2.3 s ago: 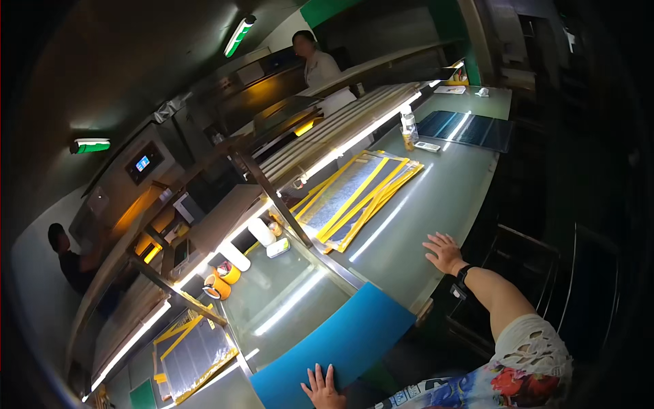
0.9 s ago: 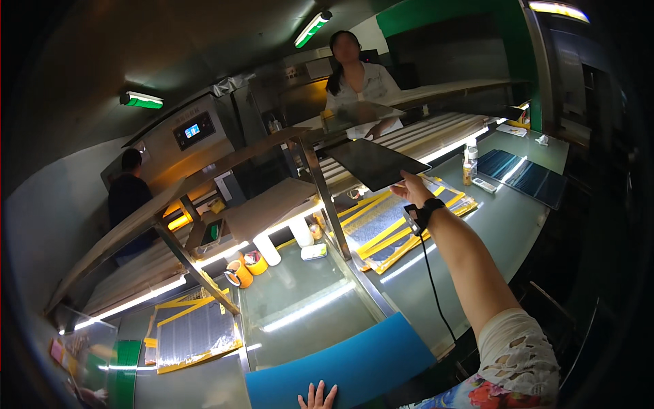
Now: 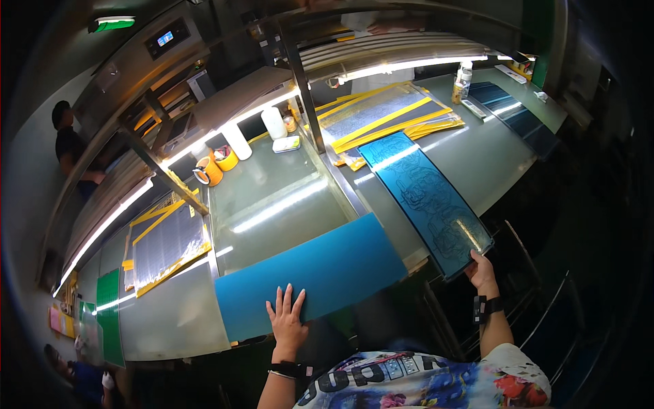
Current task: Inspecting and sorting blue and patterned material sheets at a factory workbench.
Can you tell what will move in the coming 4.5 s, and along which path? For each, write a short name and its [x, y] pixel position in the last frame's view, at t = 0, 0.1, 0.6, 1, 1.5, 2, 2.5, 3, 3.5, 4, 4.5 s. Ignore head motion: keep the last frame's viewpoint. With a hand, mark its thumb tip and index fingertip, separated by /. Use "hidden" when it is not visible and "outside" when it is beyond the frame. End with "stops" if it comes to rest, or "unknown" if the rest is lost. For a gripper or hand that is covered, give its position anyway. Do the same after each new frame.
blue rectangular board: [429, 202] [425, 202] [420, 196] [455, 169] [407, 201] stops
clear film with dense circuit pattern: hidden hidden hidden [454, 169] [405, 201] [401, 200] [401, 200] [401, 200] [415, 197] [449, 151] [463, 146]
left hand: [309, 321]/[302, 293] [308, 322]/[302, 292] [312, 314]/[305, 286] [317, 321]/[300, 289] [389, 252]/[386, 220] [408, 240]/[403, 219] [413, 232]/[409, 217] [414, 231]/[413, 212] [389, 206]/[383, 201] unknown
right hand: [473, 250]/[469, 249] [481, 250]/[483, 247] [450, 281]/[447, 258] [514, 224]/[511, 217] [454, 268]/[462, 249] [428, 285]/[428, 269] [438, 266]/[437, 265] [426, 278]/[426, 273] [478, 211]/[477, 211] [526, 158]/[521, 150] [541, 128]/[535, 125]

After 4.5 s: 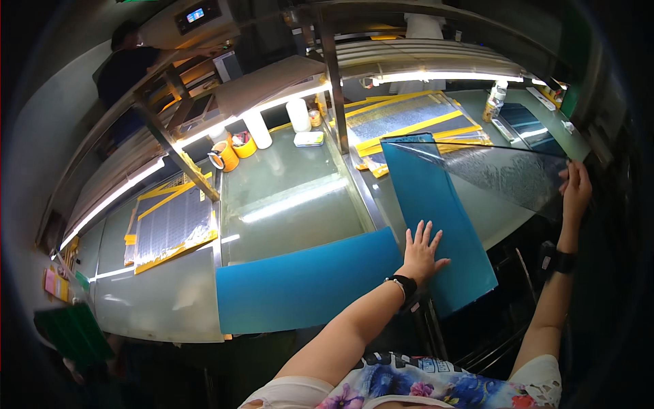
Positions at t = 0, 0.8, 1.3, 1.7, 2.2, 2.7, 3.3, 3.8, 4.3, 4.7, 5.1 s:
clear film with dense circuit pattern: [490, 172] [435, 222] [425, 191] [428, 146] [326, 267] [318, 294] [313, 283] [307, 285] [310, 287] [323, 282] [311, 284]
left hand: [449, 260]/[441, 230] [439, 241]/[437, 208] unknown
right hand: [570, 167]/[565, 163] [471, 191]/[471, 194] [426, 155]/[429, 155] [465, 126]/[468, 129] [383, 205]/[386, 194] [415, 307]/[413, 307] [414, 292]/[417, 294] [414, 290]/[418, 293] [425, 285]/[428, 288] [427, 286]/[430, 285] [398, 247]/[390, 230]

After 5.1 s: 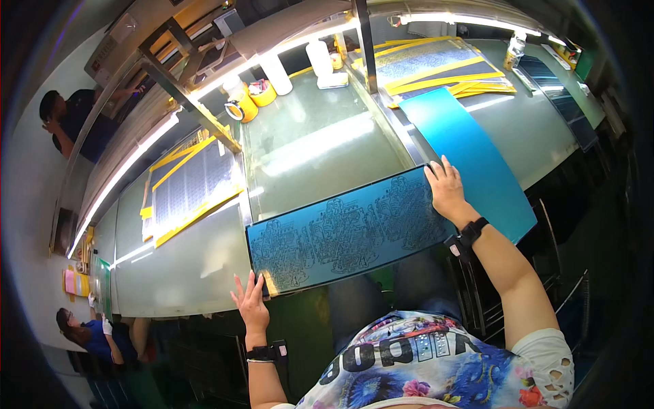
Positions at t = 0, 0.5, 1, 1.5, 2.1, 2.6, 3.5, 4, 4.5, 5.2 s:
blue rectangular board: [472, 158] [472, 158] [472, 158] [472, 158] [472, 158] [457, 169] [460, 157] stops
clear film with three round patterns: hidden hidden hidden hidden hidden hidden [462, 157] [475, 141] [526, 74] [461, 168]
left hand: [258, 295]/[263, 279] [267, 246]/[253, 233] [266, 237]/[250, 223] [285, 244]/[261, 226] [249, 220]/[243, 224] [289, 203]/[280, 196] [353, 206]/[343, 171] [436, 198]/[434, 176] [463, 199]/[456, 165] [370, 141]/[371, 144]
right hand: [437, 186]/[428, 169] [438, 184]/[428, 164] [438, 184]/[431, 163] [462, 244]/[455, 219] [467, 183]/[470, 170] [523, 216]/[515, 216] [472, 249]/[476, 234] [517, 172]/[516, 174] [584, 129]/[586, 128] [528, 222]/[535, 209]

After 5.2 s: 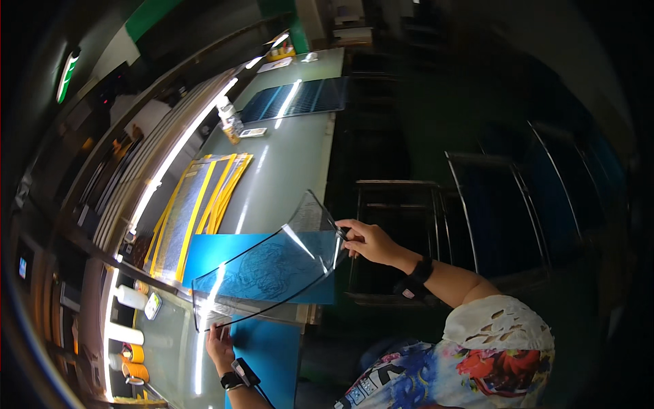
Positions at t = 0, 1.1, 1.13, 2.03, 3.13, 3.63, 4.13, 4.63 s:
blue rectangular board: [268, 363] [268, 363] [268, 363] [268, 363] [268, 363] [268, 363] [268, 363] [270, 403]
clear film with three round patterns: [271, 271] [267, 389] [268, 389] [267, 386] [271, 387] [274, 384] [274, 384] [285, 389]
left hand: [209, 323]/[214, 323] outside outside outside outside outside outside outside
right hand: [347, 243]/[340, 229] [306, 314]/[312, 310] [306, 314]/[312, 310] [311, 306]/[317, 302] [262, 304]/[245, 302] [262, 302]/[243, 297] [312, 310]/[291, 307] [328, 317]/[325, 318]

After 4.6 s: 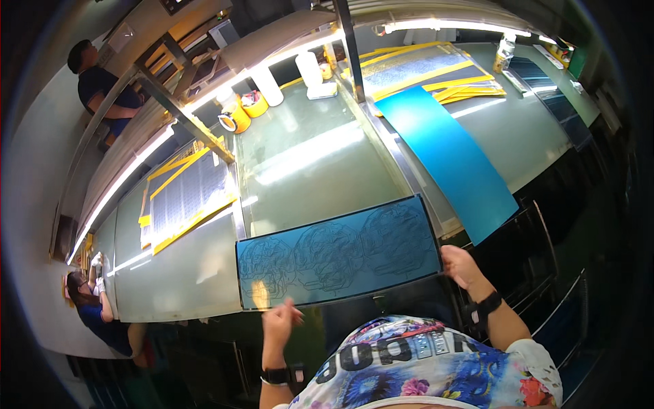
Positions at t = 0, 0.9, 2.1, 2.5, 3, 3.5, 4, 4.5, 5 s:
blue rectangular board: [337, 256] outside hidden hidden hidden hidden hidden hidden hidden
blue rectangular board: [452, 158] [452, 158] [425, 197] [469, 166] [561, 278] [523, 284] [518, 283] [519, 279] [517, 277]
clear film with three round patterns: [337, 256] outside hidden hidden hidden hidden hidden hidden hidden
left hand: [292, 303]/[295, 308] [358, 277]/[343, 239] [337, 281]/[333, 241] [332, 278]/[330, 237] [327, 273]/[326, 234] [320, 276]/[318, 236] stops
right hand: [443, 250]/[437, 248] outside [464, 249]/[454, 249] [479, 268]/[471, 262] [537, 297]/[531, 303] [506, 298]/[504, 304] [504, 295]/[501, 302] [504, 292]/[503, 299] [504, 287]/[501, 294]

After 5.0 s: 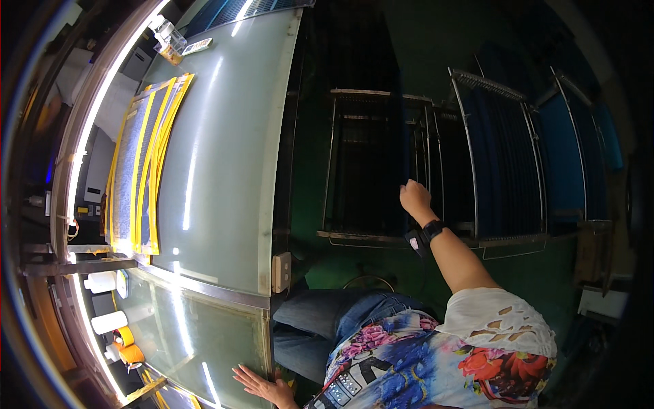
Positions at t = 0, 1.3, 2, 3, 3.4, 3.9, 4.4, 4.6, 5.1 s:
blue rectangular board: hidden [494, 147] [529, 106] [174, 278] [200, 333] [231, 379] [243, 376] stops
left hand: [277, 376]/[239, 367] [276, 370]/[238, 362] [278, 366]/[242, 358] [300, 371]/[282, 367] [326, 350]/[306, 348] [337, 355]/[302, 356] [334, 347]/[296, 349] stops
right hand: [401, 185]/[406, 189] [493, 170]/[494, 172] [559, 125]/[559, 127] [222, 249]/[213, 239] unknown

